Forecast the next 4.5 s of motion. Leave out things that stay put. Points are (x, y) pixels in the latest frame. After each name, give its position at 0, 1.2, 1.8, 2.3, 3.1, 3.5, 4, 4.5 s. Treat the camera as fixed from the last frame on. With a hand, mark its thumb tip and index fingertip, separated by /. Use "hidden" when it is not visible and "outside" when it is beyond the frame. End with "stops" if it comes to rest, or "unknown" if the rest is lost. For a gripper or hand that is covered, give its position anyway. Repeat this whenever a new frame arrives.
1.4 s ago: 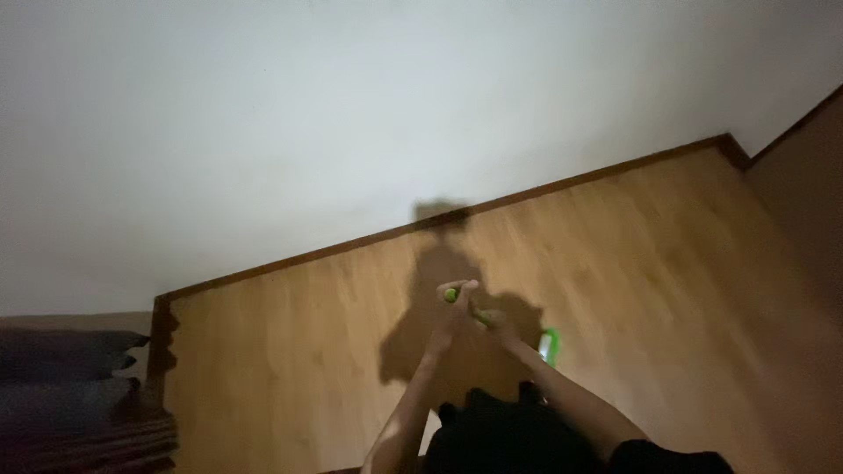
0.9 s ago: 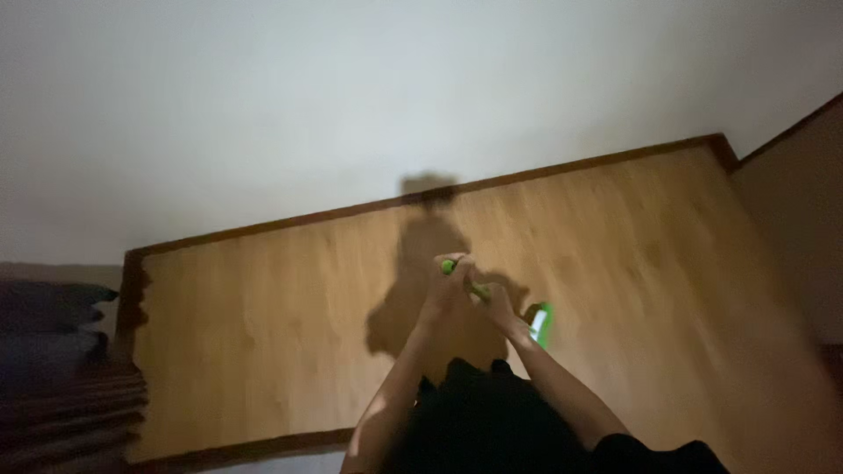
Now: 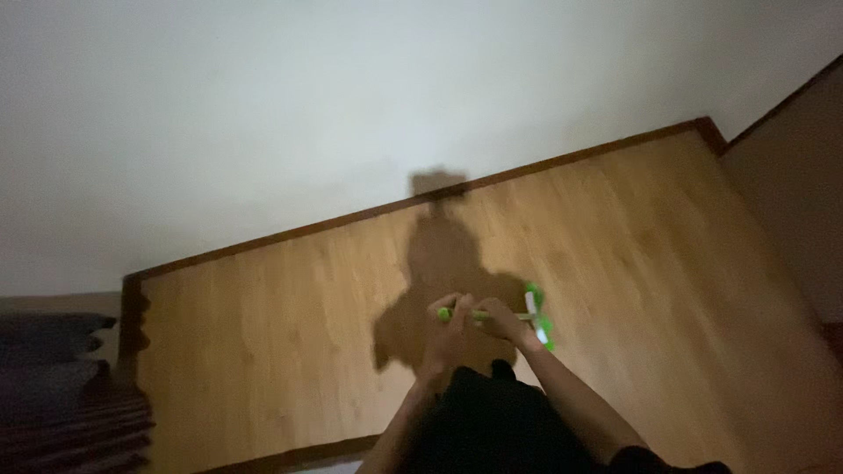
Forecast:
green and white broom: (501, 316) (469, 317) (483, 313) (452, 296) (452, 298) (476, 309) (439, 310) (458, 313)
left hand: (468, 297)/(474, 316) (408, 343)/(411, 346) (417, 269)/(416, 287) (416, 261)/(420, 281) (404, 267)/(409, 281) (419, 280)/(419, 285) (396, 294)/(404, 307) (386, 306)/(395, 323)
right hand: (469, 317)/(474, 316) (446, 339)/(447, 338) (438, 299)/(447, 304) (422, 288)/(430, 292) (420, 294)/(420, 291) (440, 305)/(451, 309) (412, 316)/(410, 312) (434, 323)/(433, 321)

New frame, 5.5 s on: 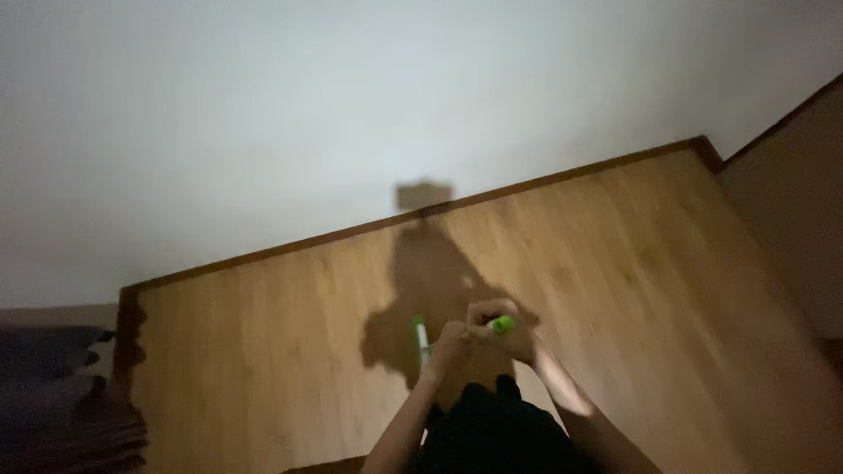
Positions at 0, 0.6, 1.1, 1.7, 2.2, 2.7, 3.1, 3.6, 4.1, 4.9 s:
green and white broom: (453, 340) (454, 362) (457, 354) (462, 353) (461, 360) (491, 368) (499, 375) (515, 339) (511, 349) (546, 350)
left hand: (478, 329)/(477, 341) (481, 354)/(481, 356) (486, 353)/(485, 348) (493, 353)/(487, 355) (493, 373)/(480, 364) (518, 382)/(506, 376) (528, 372)/(523, 374) (532, 323)/(527, 327) (527, 330)/(527, 332) (557, 332)/(558, 333)
right hand: (467, 328)/(477, 333) (477, 356)/(472, 357) (500, 354)/(506, 365) (517, 350)/(518, 365) (505, 367)/(500, 382) (514, 389)/(516, 407) (534, 358)/(532, 358) (539, 304)/(546, 314) (543, 324)/(550, 332) (551, 329)/(561, 340)

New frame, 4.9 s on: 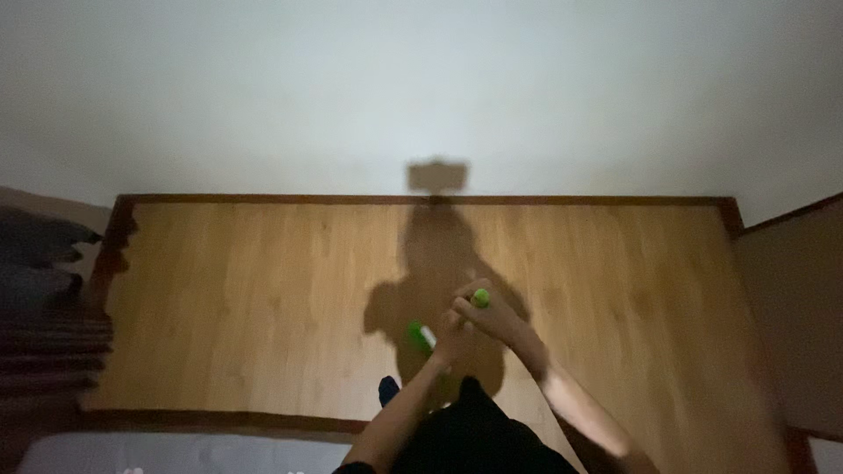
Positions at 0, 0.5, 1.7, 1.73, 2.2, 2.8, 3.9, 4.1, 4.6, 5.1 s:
green and white broom: (454, 327) (447, 311) (394, 321) (396, 323) (385, 325) (390, 333) (380, 310) (359, 293) (286, 311) (289, 315)
left hand: (475, 316)/(477, 319) (472, 297)/(464, 309) (424, 332)/(414, 334) (425, 336)/(415, 336) (423, 345)/(412, 339) (424, 353)/(421, 343) (404, 299)/(397, 304) (389, 283)/(380, 290) (329, 302)/(324, 306) (324, 305)/(319, 307)
right hand: (458, 304)/(465, 316) (472, 283)/(478, 297) (412, 322)/(407, 334) (414, 323)/(407, 334) (427, 334)/(414, 347) (441, 346)/(433, 363) (366, 276)/(382, 283) (332, 268)/(348, 274) (291, 283)/(308, 291) (293, 284)/(309, 290)

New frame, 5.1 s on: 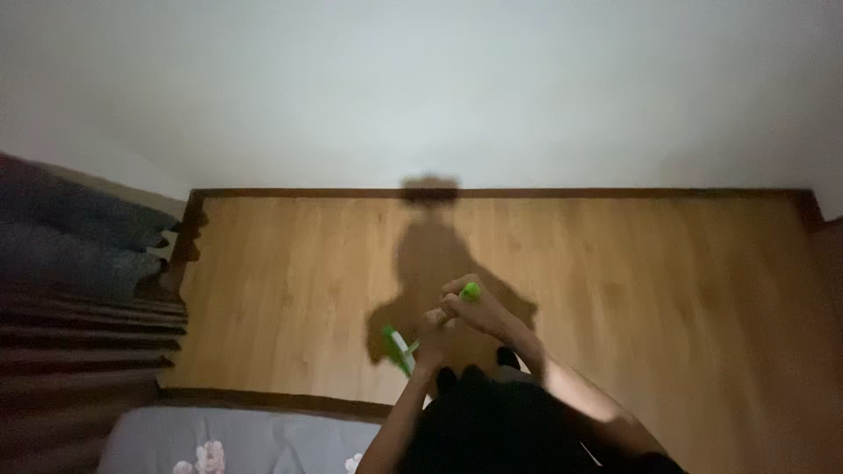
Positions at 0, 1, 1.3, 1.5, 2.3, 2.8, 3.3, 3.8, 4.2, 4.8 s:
green and white broom: (431, 330) (431, 338) (432, 335) (424, 350) (416, 347) (439, 347) (440, 342) (447, 342) (449, 331) (449, 330)
left hand: (453, 319)/(448, 321) (453, 325)/(454, 321) (456, 322)/(456, 322) (449, 341)/(451, 329) (443, 343)/(440, 343) (466, 345)/(462, 345) (468, 342)/(468, 337) (471, 345)/(463, 341) (480, 334)/(473, 333) (476, 323)/(475, 323)
right hand: (448, 301)/(464, 307) (448, 316)/(454, 327) (450, 312)/(457, 321) (451, 319)/(462, 330) (452, 327)/(464, 338) (478, 334)/(488, 348) (471, 339)/(474, 350) (478, 333)/(484, 345) (477, 338)/(481, 348) (499, 297)/(497, 312)

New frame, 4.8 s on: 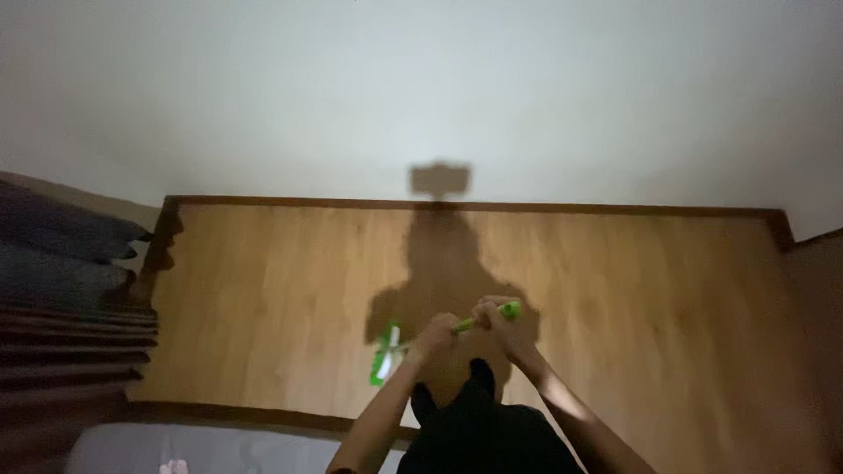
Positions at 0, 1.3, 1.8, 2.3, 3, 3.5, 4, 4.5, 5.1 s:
green and white broom: (433, 336) (476, 320) (457, 316) (462, 300) (461, 293) (437, 345) (438, 333) (445, 319) (441, 319)
left hand: (461, 329)/(461, 328) (502, 316)/(495, 318) (482, 308)/(473, 316) (483, 293)/(477, 300) (485, 282)/(483, 288) (467, 323)/(455, 331) (466, 324)/(467, 322) (478, 312)/(478, 308) (475, 313)/(472, 308)
right hand: (483, 305)/(480, 320) (495, 306)/(502, 323) (503, 285)/(506, 294) (490, 281)/(490, 293) (465, 293)/(472, 299) (469, 299)/(482, 316) (476, 299)/(488, 317) (489, 295)/(494, 310) (494, 297)/(499, 314)

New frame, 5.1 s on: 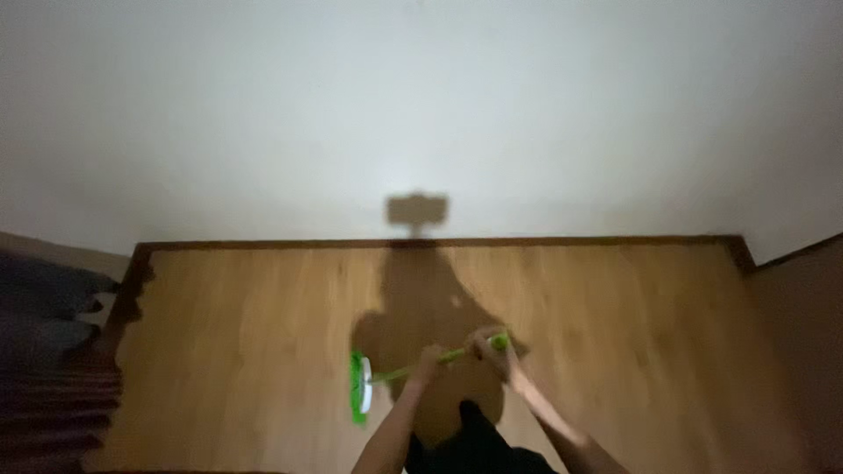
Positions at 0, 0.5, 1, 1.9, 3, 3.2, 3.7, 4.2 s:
green and white broom: (421, 365) (422, 375) (426, 364) (358, 408) (310, 437) (306, 434) (290, 449) (275, 456)
left hand: (456, 358)/(453, 353) (458, 358)/(448, 366) (454, 357)/(462, 350) (392, 388)/(381, 389) (349, 406)/(349, 405) (345, 396)/(344, 395) (330, 414)/(330, 414) (317, 418)/(317, 420)
right hand: (473, 341)/(479, 358) (482, 333)/(486, 350) (468, 344)/(467, 339) (379, 375)/(390, 387) (310, 422)/(324, 427) (309, 409)/(324, 413) (299, 425)/(313, 436) (300, 420)/(310, 431)

